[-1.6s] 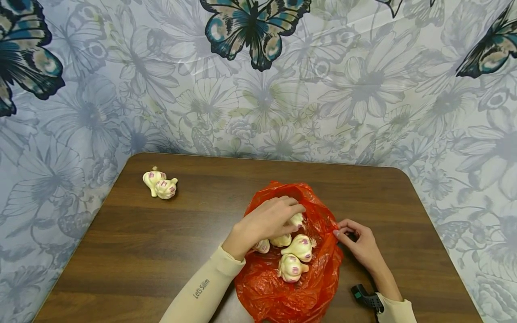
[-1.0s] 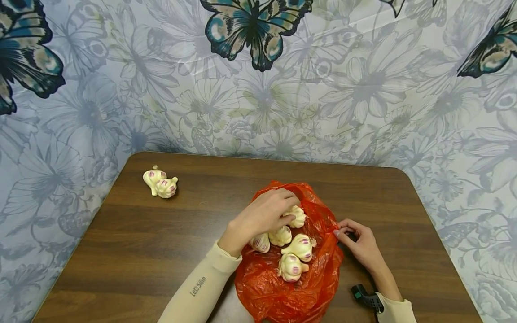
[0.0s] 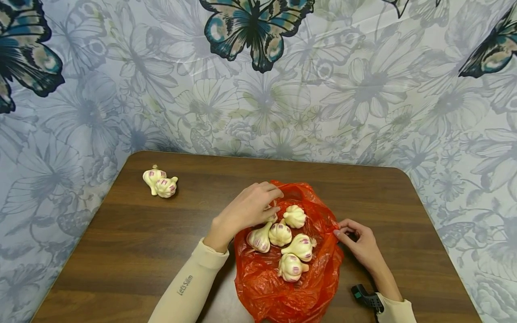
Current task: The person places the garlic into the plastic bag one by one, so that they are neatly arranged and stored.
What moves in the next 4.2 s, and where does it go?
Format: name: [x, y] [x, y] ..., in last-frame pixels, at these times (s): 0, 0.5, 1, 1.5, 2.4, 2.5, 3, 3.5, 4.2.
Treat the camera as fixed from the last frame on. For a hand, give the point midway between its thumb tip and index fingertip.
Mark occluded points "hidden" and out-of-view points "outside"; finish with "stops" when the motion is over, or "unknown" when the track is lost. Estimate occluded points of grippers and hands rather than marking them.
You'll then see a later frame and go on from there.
white garlic bulb with purple streaks: [166, 188] [166, 188] [166, 188] [166, 188] [166, 188] [166, 188] [165, 192] [173, 194] [179, 189]
left hand: [281, 205] [258, 197] [230, 197] [216, 189] [163, 183] [164, 183] [171, 193] [179, 197] [183, 191]

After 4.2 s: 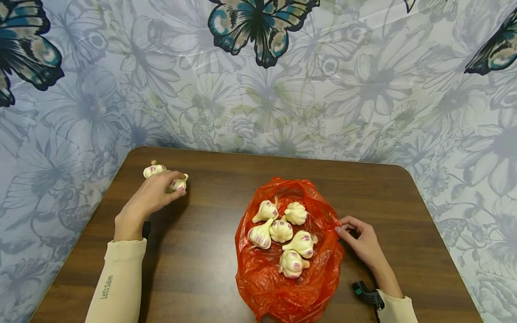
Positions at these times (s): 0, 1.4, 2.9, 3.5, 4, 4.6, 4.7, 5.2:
white garlic bulb with purple streaks: [178, 183] [184, 181] [199, 187] [214, 192] [227, 201] [253, 227] [254, 230] [265, 253]
left hand: [182, 185] [188, 183] [204, 189] [220, 197] [233, 207] [259, 232] [263, 237] [275, 258]

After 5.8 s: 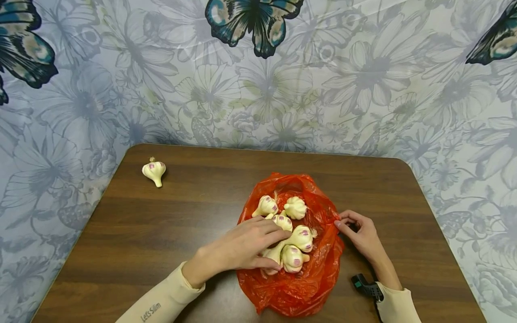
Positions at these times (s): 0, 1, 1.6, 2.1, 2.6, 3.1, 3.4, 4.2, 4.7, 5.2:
white garlic bulb with long stem: [154, 170] [154, 170] [154, 170] [154, 170] [154, 170] [154, 170] [154, 170] [157, 176] [160, 180] [163, 183]
left hand: [286, 253] [267, 225] [241, 200] [223, 189] [201, 178] [189, 170] [184, 170] [170, 171] [159, 180] [163, 182]

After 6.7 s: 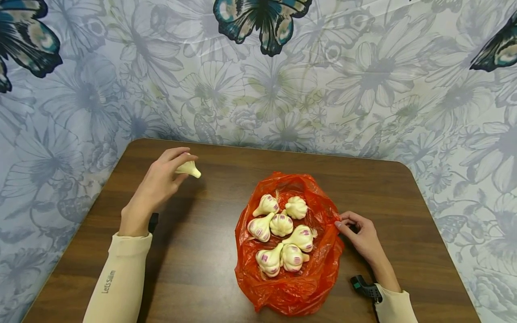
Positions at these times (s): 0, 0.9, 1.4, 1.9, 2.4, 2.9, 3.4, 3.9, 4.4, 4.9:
white garlic bulb with long stem: [186, 167] [204, 170] [210, 173] [226, 181] [240, 191] [257, 205] [271, 221] [274, 227] [277, 234] [278, 240]
left hand: [188, 167] [207, 172] [213, 175] [228, 185] [243, 197] [261, 210] [275, 229] [279, 233] [284, 236] [286, 237]

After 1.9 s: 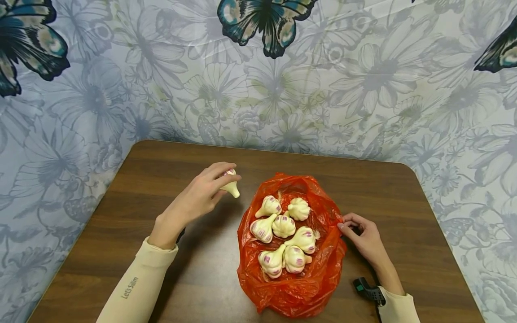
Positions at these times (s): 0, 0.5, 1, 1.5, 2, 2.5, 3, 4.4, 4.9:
white garlic bulb with long stem: [229, 181] [242, 191] [259, 206] [273, 222] [276, 228] [279, 235] [280, 241] stops
left hand: [231, 186] [245, 197] [263, 211] [277, 230] [281, 234] [286, 237] [288, 238] [271, 208] [264, 203]

